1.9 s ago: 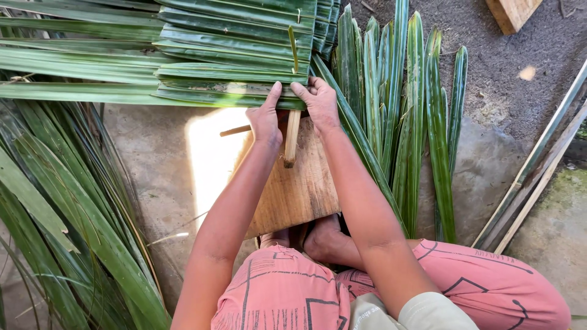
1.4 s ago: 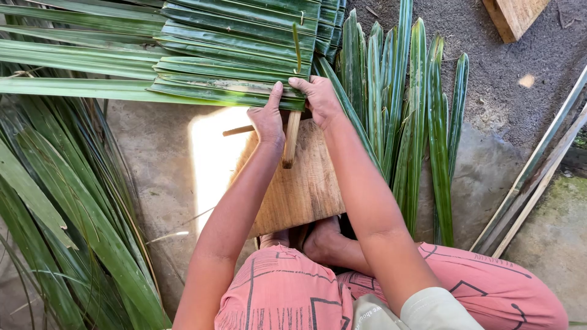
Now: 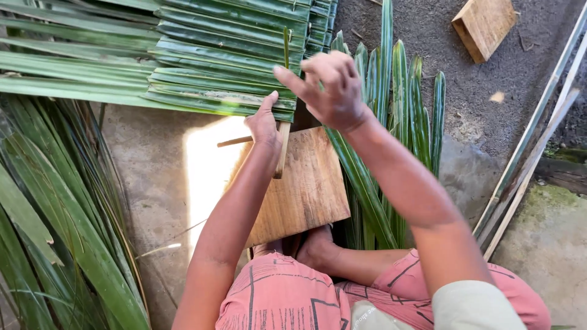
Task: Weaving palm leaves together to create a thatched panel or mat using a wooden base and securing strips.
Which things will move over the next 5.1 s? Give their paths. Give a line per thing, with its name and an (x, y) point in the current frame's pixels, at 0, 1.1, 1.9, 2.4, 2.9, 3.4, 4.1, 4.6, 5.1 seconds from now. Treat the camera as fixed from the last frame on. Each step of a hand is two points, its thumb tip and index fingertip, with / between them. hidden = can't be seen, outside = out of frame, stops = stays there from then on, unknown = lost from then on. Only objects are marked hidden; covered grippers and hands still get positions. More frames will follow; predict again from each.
thin securing strip: (286, 49) (281, 81) (278, 87) (276, 90) (276, 81) (277, 76) (275, 81) stops
palm leaf with a pale streak: (222, 101) (217, 97) stops
left hand: (271, 95)/(261, 103) (266, 89)/(254, 99) (268, 88)/(254, 102) (270, 86)/(255, 101) (271, 76)/(257, 88) (271, 71)/(251, 88) (273, 76)/(258, 87) (274, 84)/(256, 82) (275, 82)/(260, 83)
right hand: (307, 59)/(276, 67) (284, 79)/(285, 78) (284, 83)/(282, 81) (281, 77)/(281, 82) (280, 89)/(283, 84) (285, 91)/(286, 99) (283, 92)/(286, 96) (285, 92)/(289, 98) (284, 99)/(286, 101)

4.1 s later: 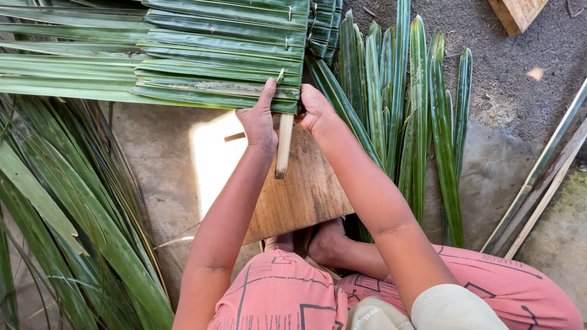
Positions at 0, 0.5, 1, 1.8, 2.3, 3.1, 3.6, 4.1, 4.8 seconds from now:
thatched palm leaf panel on a wooden stick: (224, 50) (225, 51) (224, 51) (235, 52) (230, 46) (232, 63) (228, 49) stops
thin securing strip: (281, 75) (281, 76) (282, 76) (286, 108) (285, 115) (285, 99) stops
palm leaf with a pale streak: (216, 95) (218, 94) (217, 95) (228, 94) (226, 90) (225, 102) (223, 84) stops
left hand: (272, 74)/(258, 86) (274, 82)/(256, 80) (275, 80)/(260, 81) (274, 82)/(274, 89) (274, 77)/(259, 76) (270, 106)/(265, 112) (237, 120)/(236, 119) (236, 119)/(235, 112) (231, 122)/(231, 114)
right hand: (288, 88)/(291, 92) (289, 88)/(294, 94) (288, 95)/(291, 96) (266, 111)/(267, 107) (295, 125)/(283, 151) (365, 108)/(365, 98) (365, 141)/(379, 141) (415, 140)/(421, 135) (398, 100)/(406, 97)

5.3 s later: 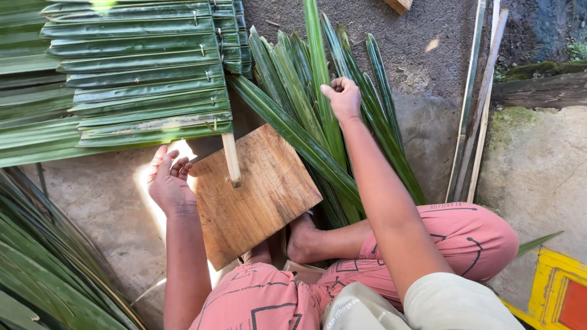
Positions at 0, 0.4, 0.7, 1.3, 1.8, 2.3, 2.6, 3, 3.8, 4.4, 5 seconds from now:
long green palm leaf: (322, 82) (211, 100) (184, 168) (177, 153) (175, 151) (179, 150) (179, 150) (178, 151) (181, 150) (175, 148) (136, 146)
left hand: (165, 158)/(162, 150) (177, 166)/(172, 157) (210, 173)/(201, 165) (203, 146)/(207, 151) (202, 142)/(204, 152) (201, 140)/(204, 150) (203, 140)/(206, 150) (202, 140)/(205, 151) (203, 140)/(206, 148) (197, 136)/(201, 150) (66, 185)/(74, 174)
right hand: (319, 88)/(329, 87) (293, 102)/(298, 92) (225, 159)/(223, 149) (218, 145)/(233, 136) (224, 141)/(227, 136) (221, 143)/(225, 137) (221, 143)/(226, 137) (225, 141)/(227, 133) (221, 148)/(230, 138) (204, 139)/(208, 140) (204, 134)/(207, 133)

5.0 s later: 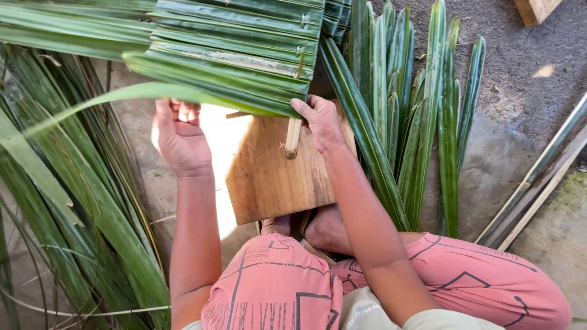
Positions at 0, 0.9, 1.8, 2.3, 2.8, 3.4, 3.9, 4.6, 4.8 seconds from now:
long green palm leaf: (238, 92) (234, 94) (234, 98) (234, 95) (236, 95) (231, 87) (226, 88) stops
long green palm leaf: (433, 78) (433, 78) (433, 78) (433, 78) (433, 78) (433, 78) (433, 78) (439, 117) (435, 119)
left hand: (158, 103)/(167, 95) (287, 98)/(282, 107) (285, 100)/(278, 109) (289, 100)/(281, 106) (290, 96)/(277, 103) (288, 94)/(279, 95) (291, 97)/(281, 94) (283, 86)/(275, 100) (269, 96)/(265, 108)
right hand: (292, 100)/(293, 99) (303, 91)/(303, 87) (301, 120)/(294, 122) (306, 113)/(299, 116) (305, 94)/(303, 95) (293, 92)/(296, 92) (309, 98)/(312, 98) (431, 135)/(443, 130) (427, 134)/(441, 133)

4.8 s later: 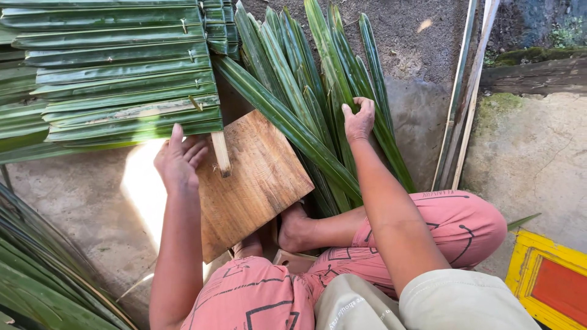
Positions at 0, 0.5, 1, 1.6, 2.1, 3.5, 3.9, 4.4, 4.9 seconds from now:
long green palm leaf: (341, 90) (276, 52) (170, 155) (176, 150) (172, 150) (184, 144) (183, 145) (174, 143) (166, 141)
left hand: (172, 125)/(177, 137) (193, 159)/(188, 153) (191, 159)/(184, 156) (184, 141)/(189, 155) (188, 139)/(191, 156) (190, 139)/(193, 152) (190, 137)/(192, 150) (186, 136)/(189, 155) (170, 155)/(196, 160)
right hand: (342, 105)/(353, 100) (315, 55)/(326, 60) (209, 151)/(205, 142) (218, 142)/(223, 136) (214, 142)/(212, 133) (223, 143)/(223, 134) (216, 144)/(226, 131) (194, 136)/(200, 138) (192, 135)/(194, 134)

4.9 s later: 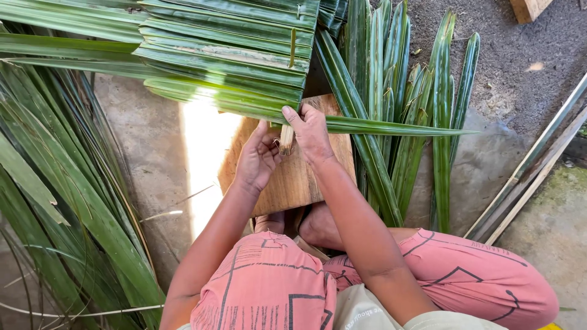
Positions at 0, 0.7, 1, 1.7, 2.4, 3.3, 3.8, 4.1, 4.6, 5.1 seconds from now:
long green palm leaf: (271, 109) (232, 99) (228, 103) (226, 109) (228, 107) (226, 104) (225, 106) (226, 105) stops
left hand: (258, 119)/(277, 132) (103, 136)/(127, 130) (272, 106)/(274, 114) (284, 108)/(261, 132) (279, 107)/(273, 115) (279, 109)/(274, 115) (280, 108)/(275, 116) (280, 108)/(272, 119) (279, 107)/(267, 121) (281, 101)/(266, 116)
right hand: (283, 107)/(283, 106) (288, 112)/(284, 109) (284, 109)/(285, 106) (299, 136)/(310, 99) (299, 131)/(300, 97) (319, 110)/(309, 103) (320, 103)/(313, 105) (305, 120)/(311, 111) (295, 127)/(310, 85) (298, 122)/(302, 81)

